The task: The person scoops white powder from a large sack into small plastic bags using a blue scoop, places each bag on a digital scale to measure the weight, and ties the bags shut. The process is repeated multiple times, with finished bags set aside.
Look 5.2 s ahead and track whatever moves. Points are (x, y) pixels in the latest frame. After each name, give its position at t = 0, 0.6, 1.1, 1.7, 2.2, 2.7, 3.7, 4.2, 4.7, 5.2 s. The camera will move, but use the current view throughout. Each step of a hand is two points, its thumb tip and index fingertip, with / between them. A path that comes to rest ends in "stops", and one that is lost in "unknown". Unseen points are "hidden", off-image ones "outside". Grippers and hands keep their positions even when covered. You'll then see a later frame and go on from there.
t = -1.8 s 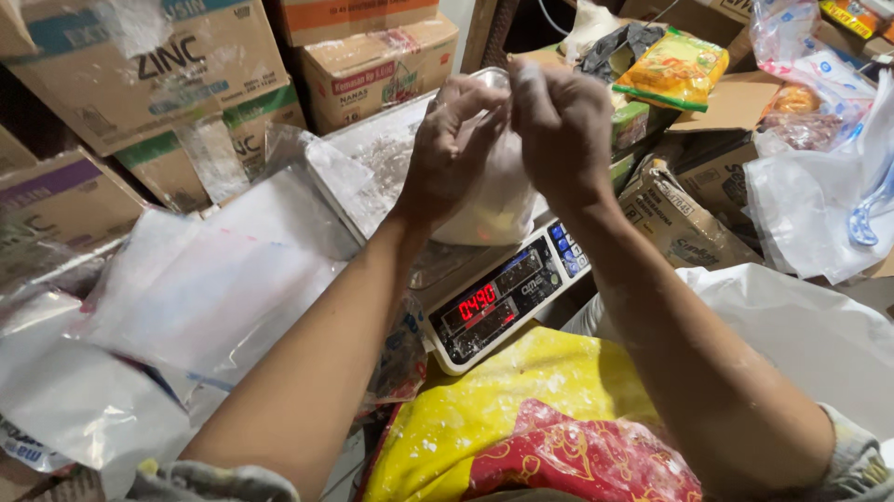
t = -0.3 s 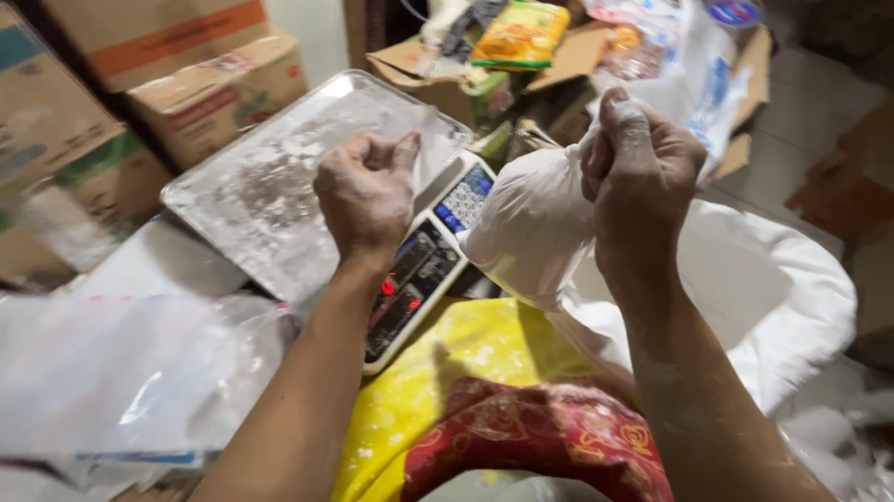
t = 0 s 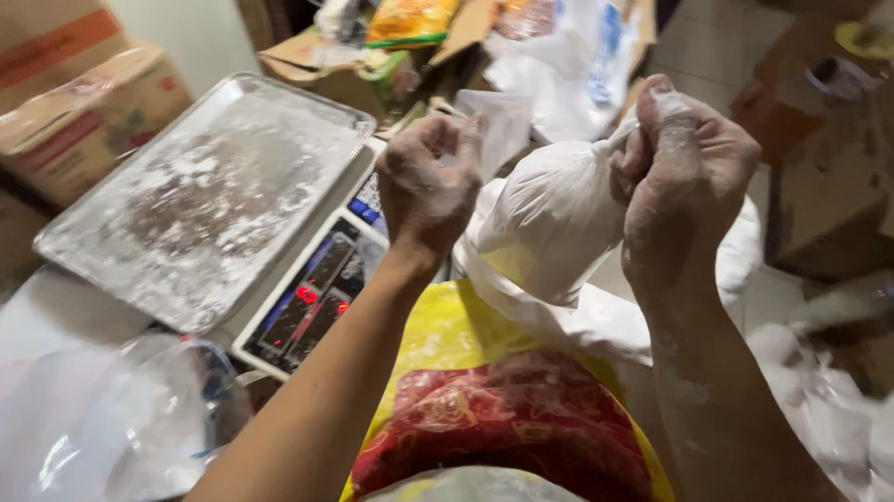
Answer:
knotted plastic bag of white powder: (550, 220) (716, 321) (731, 456) (887, 474) (887, 474) (887, 474) (887, 474) (887, 474) (887, 474) hidden
clear plastic bag: (496, 125) (786, 219) (838, 337) (818, 270) (741, 239) (618, 201) (557, 201) (554, 225) (520, 195) (501, 180)
left hand: (477, 119)/(462, 153) (765, 208)/(737, 217) (827, 313)/(804, 313) (800, 226)/(797, 234) (688, 168)/(698, 173) (533, 158)/(535, 160) (504, 204)/(518, 217) (504, 178)/(502, 194) (492, 196)/(480, 175) (449, 165)/(450, 151)
right hand: (667, 87)/(637, 154) outside/(887, 317) outside/(872, 449) outside (781, 312)/(677, 306) (683, 277)/(664, 276) (608, 222)/(606, 221) (622, 214)/(609, 205) (550, 226)/(551, 204) (593, 213)/(582, 198)

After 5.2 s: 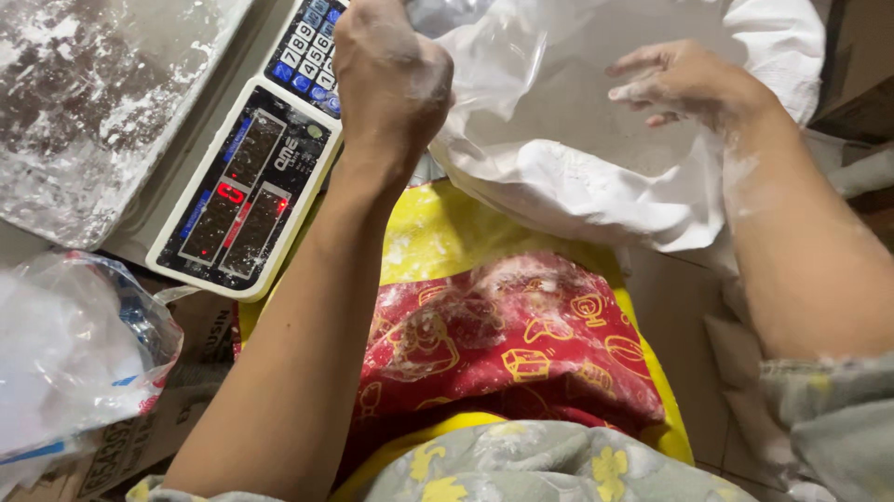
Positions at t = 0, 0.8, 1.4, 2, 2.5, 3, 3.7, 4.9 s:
clear plastic bag: (489, 56) outside outside outside (459, 5) (446, 9) (433, 22) (534, 94)
powder-coated scoop: hidden hidden hidden hidden hidden hidden (538, 112) (668, 13)
left hand: (410, 35)/(412, 11) (371, 34)/outside (382, 41)/outside (381, 41)/outside (383, 49)/outside (375, 56)/outside (350, 57)/outside (549, 27)/(546, 37)
right hand: (620, 95)/(607, 73) (582, 77)/(588, 70) (574, 82)/(577, 83) (601, 88)/(626, 51) (592, 141)/(647, 86) (538, 134)/(578, 104) (555, 98)/(556, 100) outside

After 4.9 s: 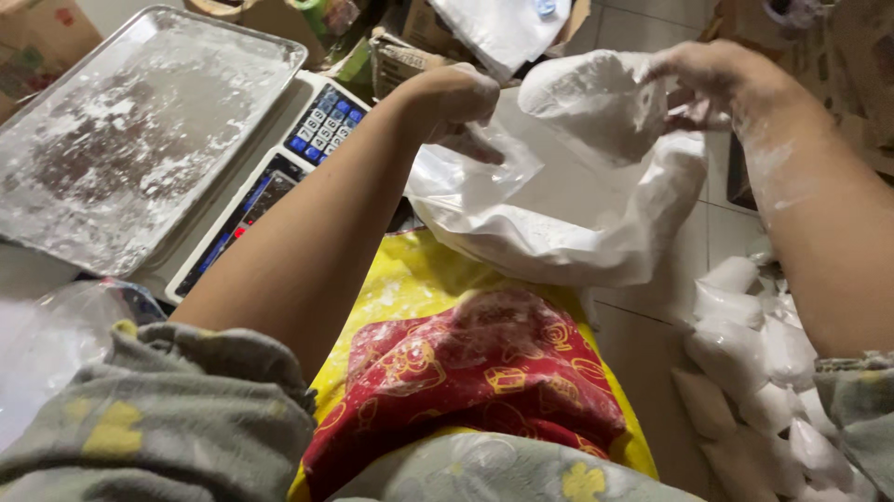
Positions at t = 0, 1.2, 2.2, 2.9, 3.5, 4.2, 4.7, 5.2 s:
clear plastic bag: (489, 160) (517, 166) (491, 154) (481, 155) (482, 158) (470, 154) (481, 159) (491, 167)
powder-coated scoop: (594, 100) hidden hidden hidden (563, 198) (579, 193) (580, 147) (578, 69)
left hand: (496, 110)/(496, 117) (543, 73)/(566, 69) (451, 175)/(473, 118) (442, 178)/(464, 122) (444, 182)/(464, 125) (433, 173)/(445, 117) (450, 144)/(456, 93) (495, 104)/(505, 64)
right hand: (648, 74)/(638, 79) (518, 68)/(568, 7) (568, 174)/(575, 128) (586, 204)/(587, 156) (584, 214)/(582, 201) (606, 169)/(604, 180) (629, 134)/(624, 138) (621, 22)/(612, 17)

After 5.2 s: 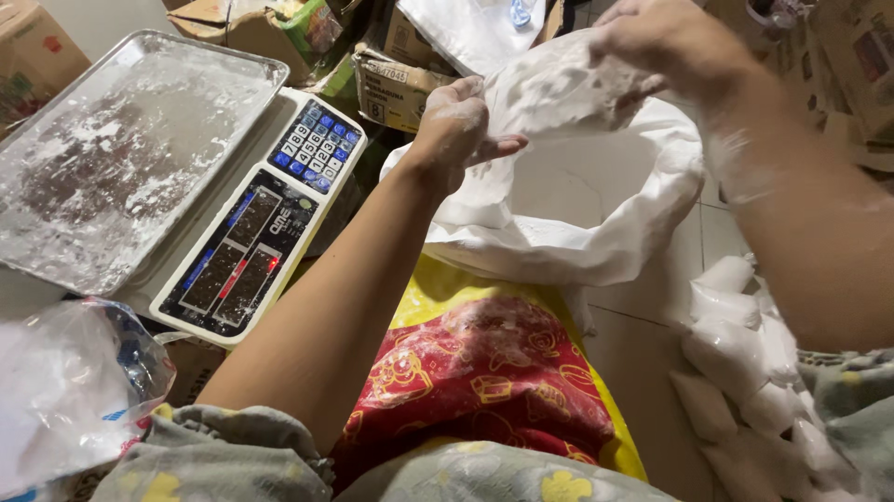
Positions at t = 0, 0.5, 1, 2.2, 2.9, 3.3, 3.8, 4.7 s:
clear plastic bag: (478, 184) (481, 177) (478, 174) (431, 160) (36, 73) (48, 113) (34, 119) outside
powder-coated scoop: (562, 86) (508, 55) (520, 45) hidden hidden hidden hidden hidden
left hand: (479, 122)/(490, 82) (485, 105)/(507, 68) (463, 116)/(467, 70) (401, 70)/(421, 19) outside outside outside outside
right hand: (602, 40)/(594, 35) (484, 84)/outside (493, 68)/outside (476, 70)/(474, 44) outside outside outside (189, 128)/(195, 119)

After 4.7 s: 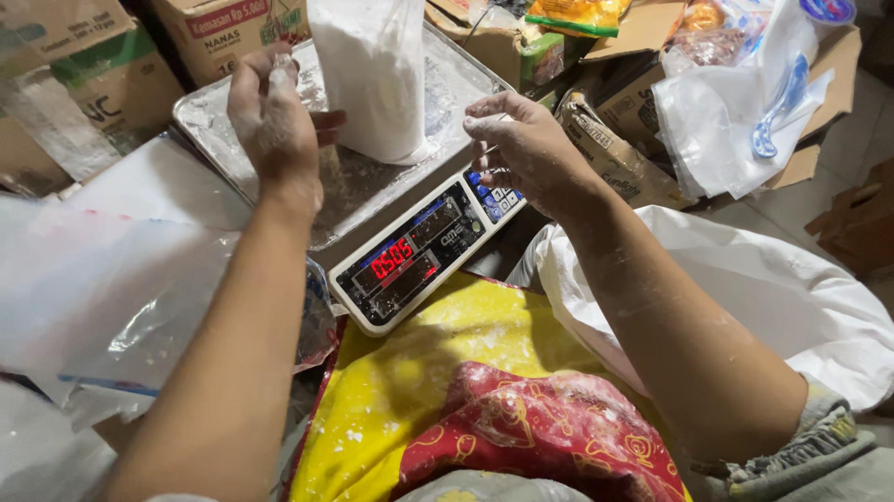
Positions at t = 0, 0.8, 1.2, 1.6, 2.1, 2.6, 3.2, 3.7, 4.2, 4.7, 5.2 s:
clear plastic bag: (370, 81) (370, 81) (370, 81) (370, 81) (375, 12) (343, 28) (357, 84) (376, 94) (387, 88) (430, 161) (477, 356)
left hand: (278, 71)/(291, 57) (488, 196)/(490, 145) (395, 49)/outside outside outside outside outside (416, 69)/(395, 10) (407, 14)/(427, 16) (478, 30)/(496, 36) (581, 252)/(554, 290)
right hand: (470, 127)/(472, 117) (554, 193)/(550, 182) (506, 65)/(499, 60) outside outside outside (356, 9)/outside outside outside (416, 20)/outside (589, 317)/(671, 214)

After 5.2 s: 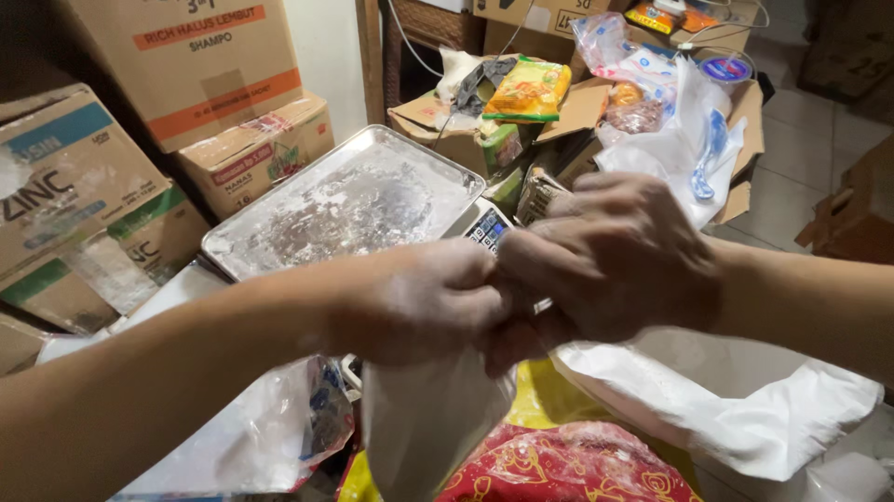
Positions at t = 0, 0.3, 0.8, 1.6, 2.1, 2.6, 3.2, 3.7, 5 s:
clear plastic bag: (433, 411) (457, 421) (499, 438) (683, 219) (462, 280) (447, 385) (453, 367) (424, 395) (437, 376)
left hand: (499, 317)/(487, 349) (557, 395)/(546, 397) (555, 395)/(564, 380) (547, 113)/(558, 105) (489, 232)/(493, 232) (444, 349)/(457, 333) (421, 335)/(427, 301) (412, 321)/(395, 301) (437, 310)/(435, 312)
right hand: (506, 366)/(550, 280) (667, 471)/(705, 422) (725, 355)/(742, 367) (583, 177)/(545, 153) (502, 255)/(493, 260) (477, 323)/(460, 336) (433, 324)/(433, 308) (428, 327)/(427, 317) (456, 328)/(446, 312)

